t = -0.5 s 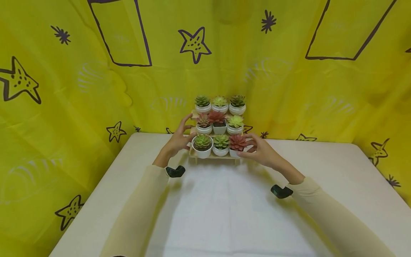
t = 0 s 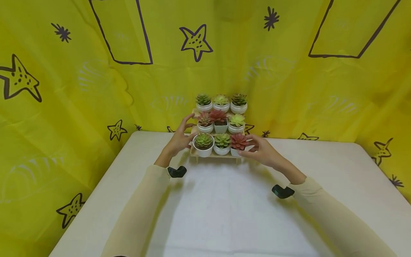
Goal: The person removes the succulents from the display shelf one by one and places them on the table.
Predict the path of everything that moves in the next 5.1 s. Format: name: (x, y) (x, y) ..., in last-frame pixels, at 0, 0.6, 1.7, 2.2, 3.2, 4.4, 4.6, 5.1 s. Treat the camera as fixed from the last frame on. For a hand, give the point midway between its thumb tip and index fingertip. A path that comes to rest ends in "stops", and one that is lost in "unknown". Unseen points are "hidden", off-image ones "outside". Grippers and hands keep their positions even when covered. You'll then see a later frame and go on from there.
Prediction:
red succulent in square white pot: (238, 145) (239, 145) (248, 136) (262, 133) (299, 128) (288, 139) (280, 140) (269, 142)
right hand: (243, 147) (244, 147) (253, 138) (266, 134) (304, 129) (292, 140) (283, 140) (273, 142)

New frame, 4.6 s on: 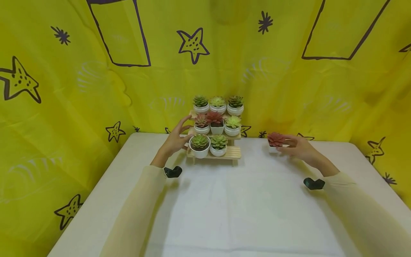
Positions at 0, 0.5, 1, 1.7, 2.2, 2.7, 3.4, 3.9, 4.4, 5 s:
red succulent in square white pot: (275, 142) (265, 144) stops
right hand: (279, 143) (270, 145) (270, 145) (270, 146) (273, 145) (277, 136) (267, 135) (250, 138) (233, 144) (226, 146)

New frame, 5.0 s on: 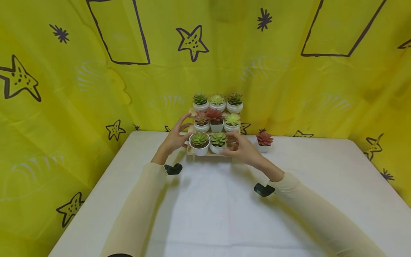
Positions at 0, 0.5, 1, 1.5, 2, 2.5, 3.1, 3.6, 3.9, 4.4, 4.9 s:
green succulent in small rounded white pot: (218, 143) (218, 143) (218, 143) (218, 143) (218, 143) (219, 142) (224, 136) (234, 134) (251, 132) (281, 129) (289, 131)
right hand: (226, 144) (223, 144) (223, 144) (223, 144) (222, 145) (223, 143) (228, 137) (239, 136) (255, 135) (285, 131) (294, 134)

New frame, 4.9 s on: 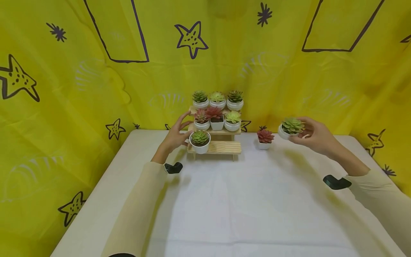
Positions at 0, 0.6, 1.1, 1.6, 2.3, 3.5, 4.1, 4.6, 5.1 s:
green succulent in small rounded white pot: (290, 128) (290, 131) (286, 136) (283, 139) stops
right hand: (295, 131) (294, 133) (291, 137) (287, 140) (287, 141) (292, 139) (306, 137) (308, 137) (298, 138)

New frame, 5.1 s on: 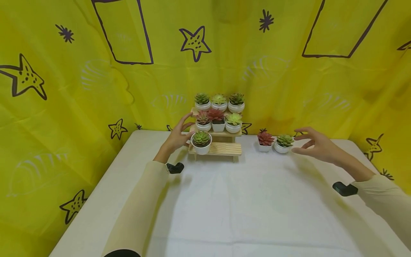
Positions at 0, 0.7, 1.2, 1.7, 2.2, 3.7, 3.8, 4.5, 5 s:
right hand: (298, 141) (275, 137) (259, 136) (243, 135) (231, 136) (207, 141) stops

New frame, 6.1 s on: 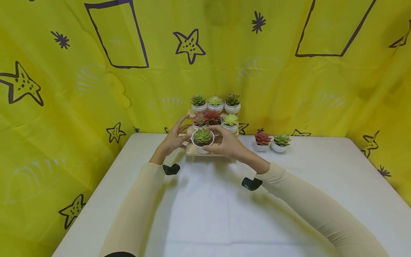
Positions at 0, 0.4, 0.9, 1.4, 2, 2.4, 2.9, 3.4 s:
green succulent in wide-rimmed white pot: (203, 140) (211, 140) (230, 141) (251, 138) (277, 135) (297, 130) (305, 130) (308, 132)
right hand: (208, 138) (216, 139) (235, 139) (257, 137) (283, 132) (302, 128) (311, 128) (315, 129)

